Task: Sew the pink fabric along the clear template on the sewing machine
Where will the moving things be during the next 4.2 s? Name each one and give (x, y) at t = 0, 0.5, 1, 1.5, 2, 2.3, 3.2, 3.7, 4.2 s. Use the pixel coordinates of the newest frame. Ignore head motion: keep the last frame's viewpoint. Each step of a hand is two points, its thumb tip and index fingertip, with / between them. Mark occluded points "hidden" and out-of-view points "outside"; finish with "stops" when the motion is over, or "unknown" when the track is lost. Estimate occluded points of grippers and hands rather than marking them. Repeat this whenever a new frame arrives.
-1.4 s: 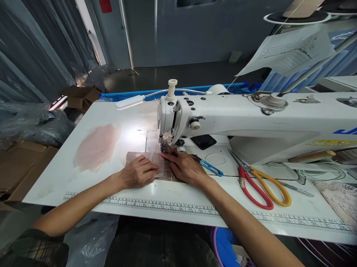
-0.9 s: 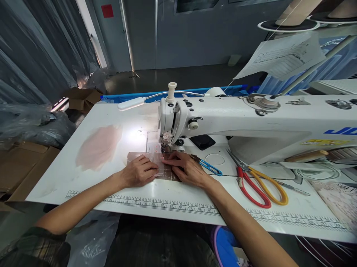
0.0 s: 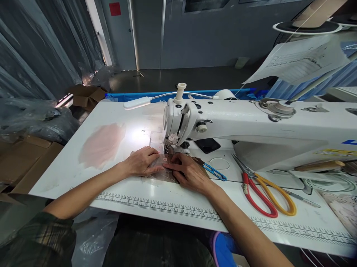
left hand: (162, 169)/(159, 158) (165, 166)/(161, 155) (161, 162)/(163, 150) (162, 162)/(164, 150) (162, 162)/(164, 150) (162, 162)/(164, 150) (157, 165)/(157, 161) (156, 172)/(155, 175) (154, 181)/(158, 178)

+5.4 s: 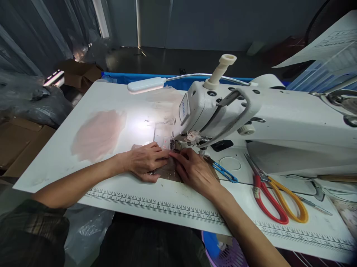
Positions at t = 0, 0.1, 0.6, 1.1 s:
left hand: (159, 174)/(166, 165) (160, 174)/(165, 165) (162, 169)/(167, 156) (165, 165)/(168, 151)

